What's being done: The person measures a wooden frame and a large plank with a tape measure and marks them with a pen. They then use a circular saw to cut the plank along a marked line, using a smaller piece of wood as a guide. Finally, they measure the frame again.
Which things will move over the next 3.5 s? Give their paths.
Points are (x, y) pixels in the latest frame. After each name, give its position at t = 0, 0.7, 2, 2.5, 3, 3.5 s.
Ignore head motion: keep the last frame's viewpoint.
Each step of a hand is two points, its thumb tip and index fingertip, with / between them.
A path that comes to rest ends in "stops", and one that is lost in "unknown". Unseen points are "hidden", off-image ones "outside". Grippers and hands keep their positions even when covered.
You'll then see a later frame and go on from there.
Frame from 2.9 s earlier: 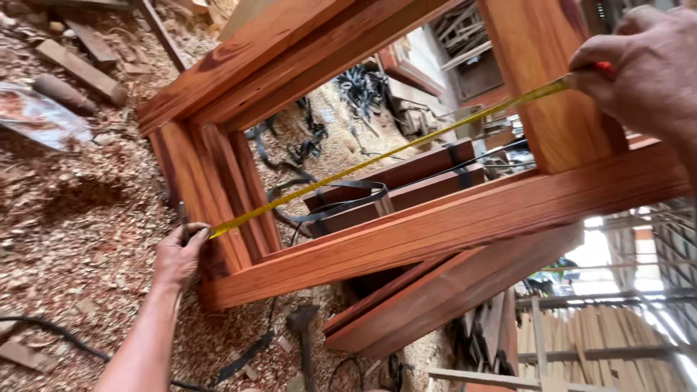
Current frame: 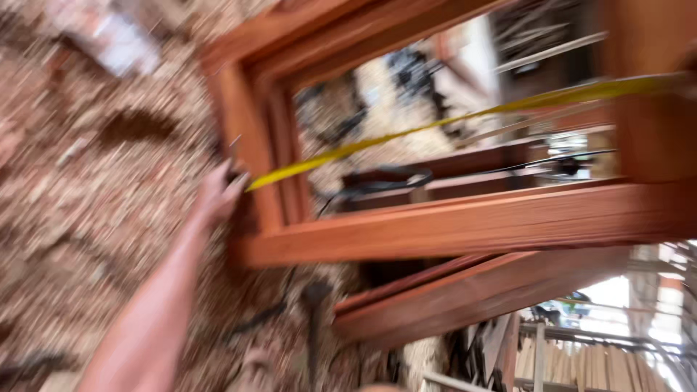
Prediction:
yellow tape measure: (446, 121) (428, 145) (419, 150) (420, 149) (413, 150) (414, 151)
silver-blue pen: (233, 159) (224, 173) stops
left hand: (248, 179)/(246, 175) (241, 191)/(244, 191) stops
right hand: (664, 89)/(670, 90) (652, 79)/(675, 70) (653, 87)/(678, 73) (659, 85)/(692, 83) (651, 88)/(680, 86) (646, 93)/(683, 84)

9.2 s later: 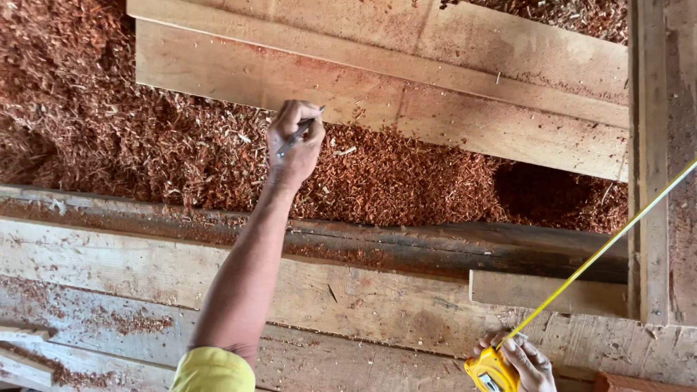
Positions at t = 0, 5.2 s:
silver-blue pen: (296, 135) outside
left hand: (314, 115)/(314, 115) outside
right hand: (508, 350)/(496, 343) outside

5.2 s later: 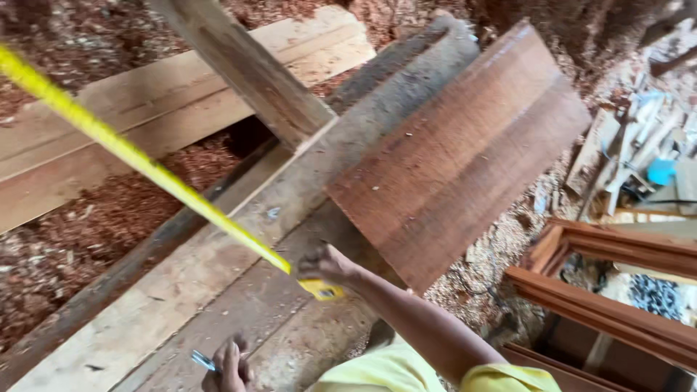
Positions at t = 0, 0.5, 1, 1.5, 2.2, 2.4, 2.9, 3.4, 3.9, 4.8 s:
yellow tape measure: (240, 234) (394, 303) (478, 220) (494, 218) (478, 219) (487, 215) (496, 211) (500, 209) (500, 208) (492, 211)
silver-blue pen: (205, 362) (324, 329) (370, 320) (397, 303) (448, 309) (536, 241) (573, 196) (560, 172) (557, 171) (564, 196)
left hand: (232, 344)/(243, 339) (343, 311)/(348, 297) (381, 315)/(394, 316) (410, 292)/(408, 297) (436, 295)/(447, 291) (535, 220)/(538, 218) (579, 175)/(582, 177) (565, 156)/(569, 152) (562, 157)/(567, 154) (572, 179)/(570, 176)
right hand: (296, 276)/(305, 278) (529, 287)/(528, 287) (583, 169)/(582, 165) (573, 145)/(573, 143) (551, 148)/(550, 142) (560, 146)/(556, 144) (563, 144)/(561, 143) (562, 143)/(560, 142) (561, 144)/(558, 143) (562, 145)/(548, 144)

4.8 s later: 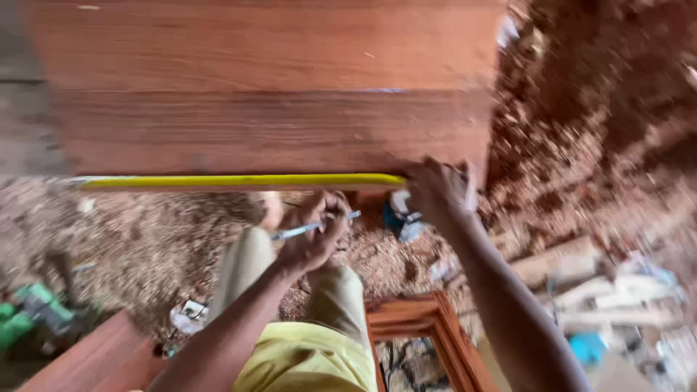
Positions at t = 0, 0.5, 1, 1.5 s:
yellow tape measure: (251, 180) (224, 63) (296, 25) (243, 5)
silver-blue pen: (314, 225) (156, 211) (137, 165) (166, 126)
left hand: (347, 217)/(349, 212) (181, 190)/(187, 204) (162, 148)/(179, 150) (170, 93)/(214, 112)
right hand: (412, 186)/(405, 175) (402, 75)/(414, 76) (456, 8)/(459, 15) outside/(432, 1)

